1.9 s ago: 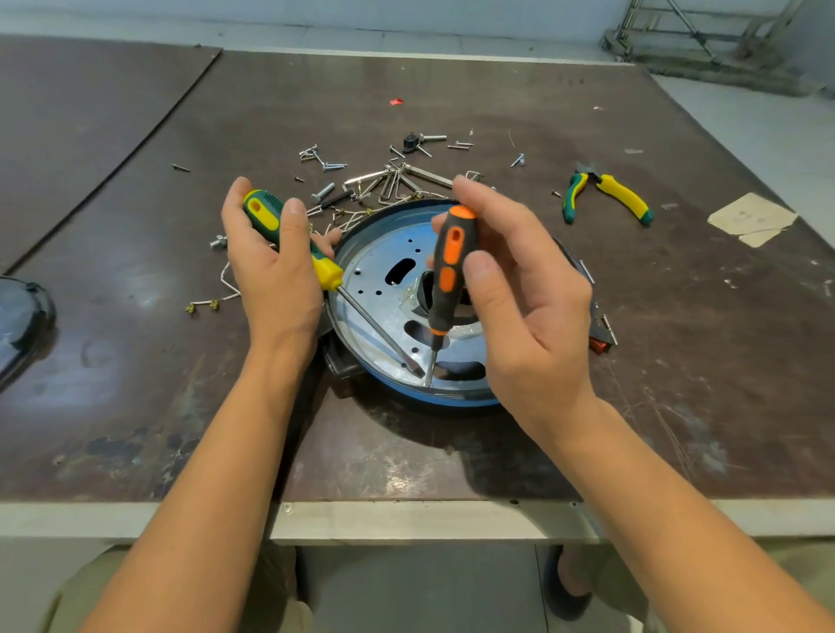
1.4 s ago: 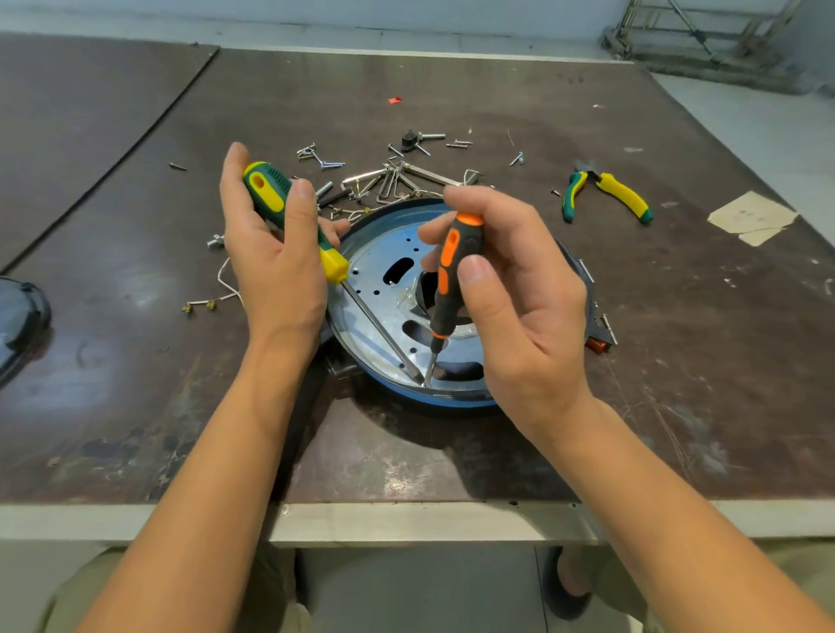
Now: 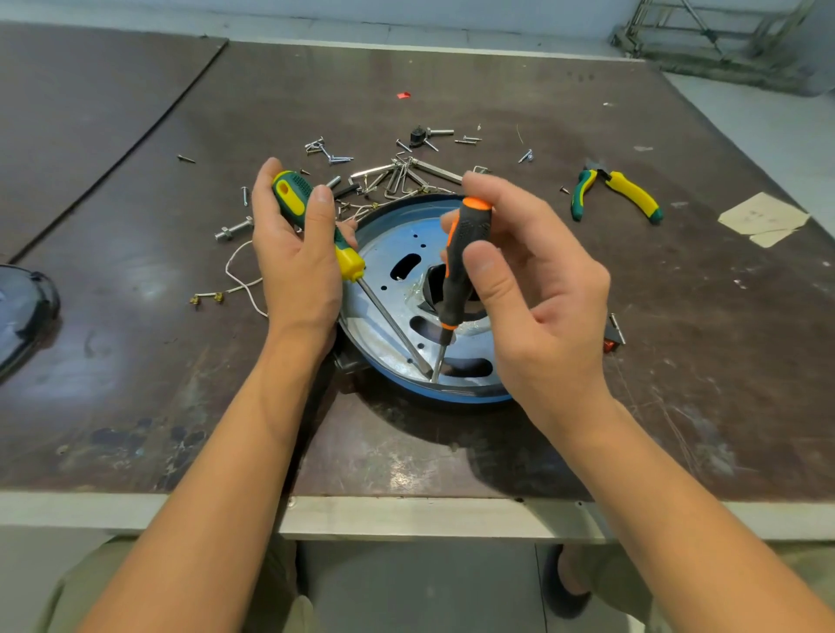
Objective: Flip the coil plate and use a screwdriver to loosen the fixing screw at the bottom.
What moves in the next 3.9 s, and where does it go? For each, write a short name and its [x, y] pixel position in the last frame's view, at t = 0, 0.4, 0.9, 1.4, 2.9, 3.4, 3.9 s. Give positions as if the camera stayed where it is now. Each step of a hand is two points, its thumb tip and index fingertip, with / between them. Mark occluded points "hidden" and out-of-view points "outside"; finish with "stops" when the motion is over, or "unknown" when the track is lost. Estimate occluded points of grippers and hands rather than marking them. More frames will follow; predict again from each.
green and yellow screwdriver: [350, 262] [357, 261] [366, 256] [370, 255] [376, 256] stops
left hand: [317, 193]/[282, 167] [339, 185]/[297, 159] [352, 180]/[334, 178] [362, 185]/[336, 166] [386, 206]/[342, 166] stops
right hand: [471, 247]/[473, 185] [470, 243]/[468, 186] [464, 247]/[460, 183] [454, 251]/[449, 202] [451, 243]/[455, 188] [433, 254]/[458, 194] [452, 245]/[457, 186]

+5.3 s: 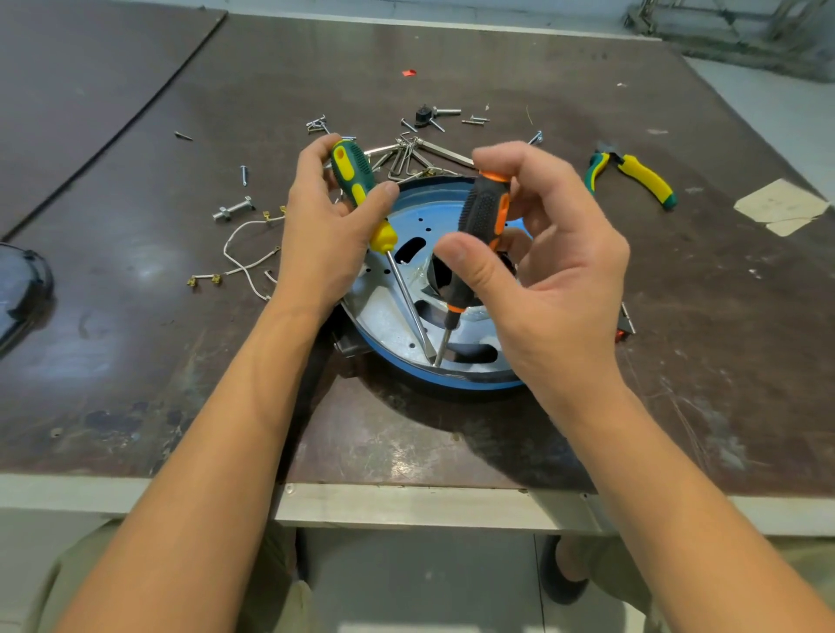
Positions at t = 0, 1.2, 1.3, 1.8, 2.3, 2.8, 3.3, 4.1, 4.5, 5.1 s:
right hand: [446, 229]/[478, 162] [463, 226]/[484, 160] [482, 224]/[493, 147] [481, 214]/[486, 146] [461, 224]/[492, 164] [494, 215]/[495, 151] [490, 205]/[491, 156] [472, 214]/[487, 164] [468, 212]/[486, 162] [474, 215]/[484, 151]

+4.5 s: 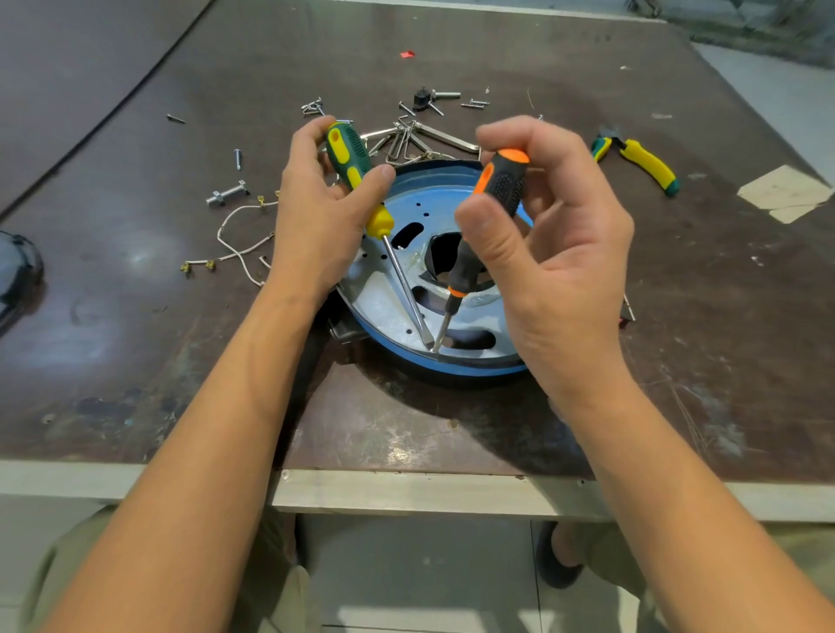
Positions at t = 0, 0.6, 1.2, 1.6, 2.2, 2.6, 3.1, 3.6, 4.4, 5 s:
right hand: [466, 192]/[486, 140] [473, 196]/[484, 129] [485, 187]/[490, 137] [485, 182]/[489, 133] [505, 182]/[501, 126] [507, 184]/[499, 132] [506, 179]/[500, 127] [491, 180]/[495, 141] [497, 186]/[495, 134] [477, 183]/[496, 133]

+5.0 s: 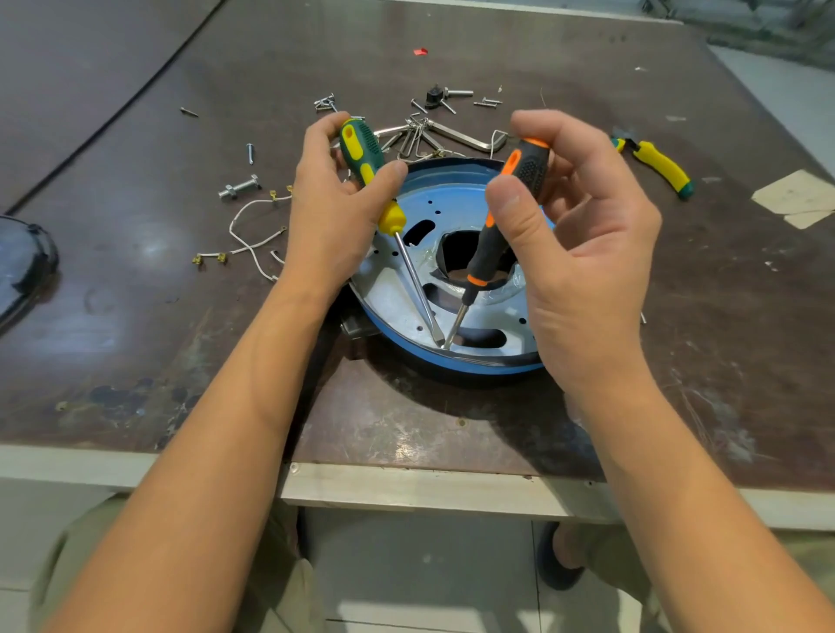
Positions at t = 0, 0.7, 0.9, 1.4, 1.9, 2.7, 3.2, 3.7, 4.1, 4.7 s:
black and orange screwdriver: [496, 232] [499, 232] [501, 235] [508, 233] [499, 233] [498, 232] [500, 234] [490, 230] [504, 239] [516, 236]
right hand: [494, 180]/[514, 131] [535, 166]/[513, 133] [511, 178]/[525, 122] [543, 184]/[528, 136] [520, 179]/[521, 135] [512, 173]/[518, 137] [503, 191]/[522, 134] [507, 201]/[511, 118] [503, 220]/[514, 148] [485, 230]/[533, 127]

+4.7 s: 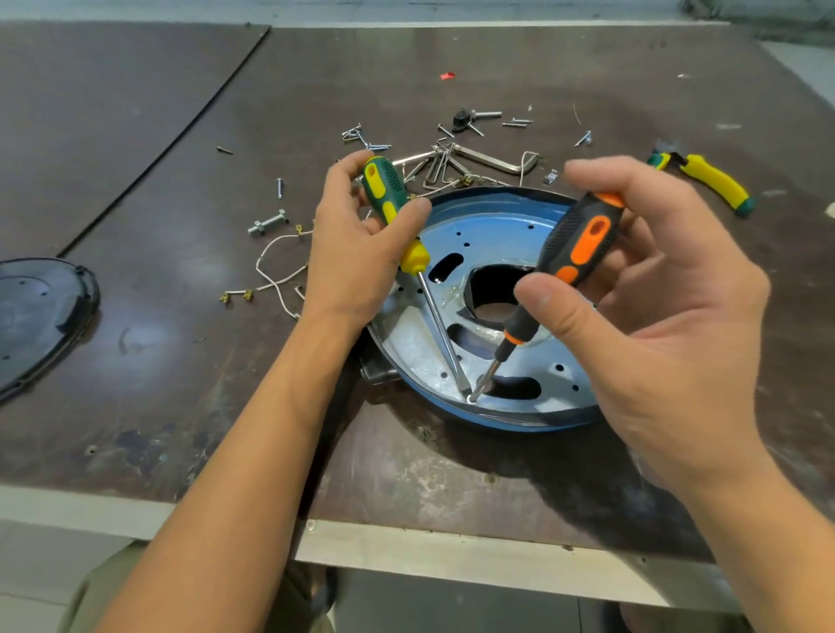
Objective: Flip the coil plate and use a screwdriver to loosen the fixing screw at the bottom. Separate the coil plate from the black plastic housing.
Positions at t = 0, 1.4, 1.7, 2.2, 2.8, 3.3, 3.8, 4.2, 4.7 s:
green and yellow screwdriver: [414, 257] [417, 256] [418, 256] [415, 255] [405, 249] [322, 259] [324, 315] [360, 294] [368, 320]
black and orange screwdriver: [548, 287] [526, 364] [521, 365] [498, 376] [791, 221] outside [766, 362] [765, 366] [757, 336]
blue metal coil plate: [506, 304] [506, 304] [506, 304] [506, 304] [506, 304] [506, 304] [533, 311] [539, 311] [499, 265]
long fixing screw: hidden hidden hidden hidden [672, 209] [771, 228] hidden hidden hidden
left hand: [423, 200]/[378, 157] [421, 199]/[377, 155] [422, 201]/[376, 155] [422, 197]/[377, 154] [400, 184]/[365, 156] [307, 196]/[310, 176] [348, 281]/[345, 268] [373, 278]/[358, 217] [315, 257]/[340, 245]
right hand: [513, 280]/[565, 167] [492, 385]/[456, 387] [473, 397]/[464, 397] [465, 395]/[456, 394] [706, 185]/[705, 198] [795, 210]/[815, 227] [674, 259]/[657, 288] [685, 310]/[674, 302] [683, 261]/[668, 279]

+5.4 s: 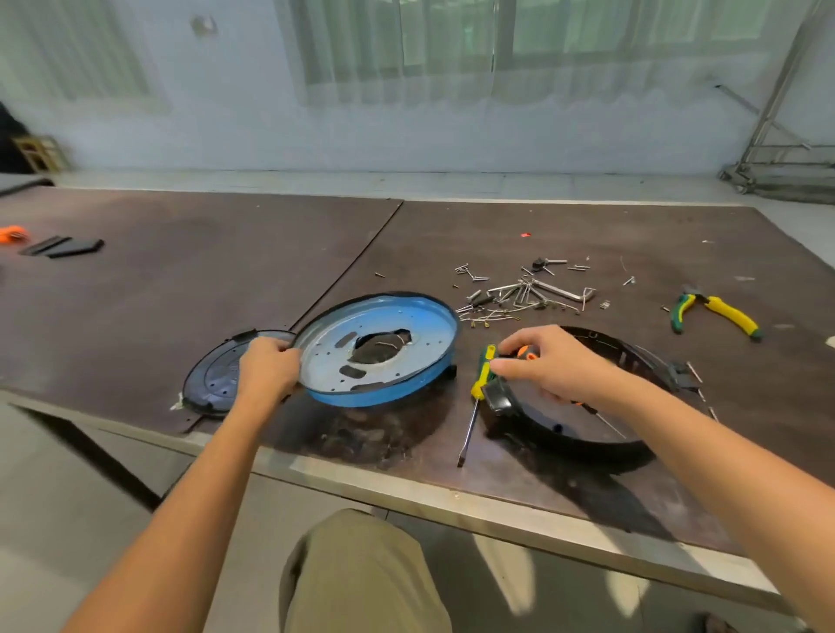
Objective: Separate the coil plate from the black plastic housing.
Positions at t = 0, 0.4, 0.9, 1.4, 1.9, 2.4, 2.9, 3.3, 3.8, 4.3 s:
black and orange screwdriver: [555, 378] [550, 398] [566, 411] [625, 358] [669, 390] [701, 400] [627, 424] [604, 406] [631, 422] [659, 437]
black plastic ring housing: [581, 395] [581, 385] [581, 380] [606, 341] [634, 353] [661, 361] [596, 379] [576, 379] [571, 376] [570, 373]
left hand: [289, 362]/[291, 373] [298, 370]/[293, 365] [377, 354]/[385, 329] [538, 431]/[549, 405] [565, 389]/[565, 380] [556, 350]/[564, 354] [499, 336]/[511, 333] [488, 335]/[503, 319] [515, 368]/[494, 344] [503, 390]/[505, 356]
right hand: [488, 359]/[494, 353] [513, 431]/[519, 391] [539, 427]/[557, 419] [584, 376]/[621, 373] [627, 402]/[650, 396] [660, 413]/[689, 407] [607, 437]/[618, 431] [576, 422]/[587, 414] [665, 401]/[663, 417] [664, 434]/[664, 426]

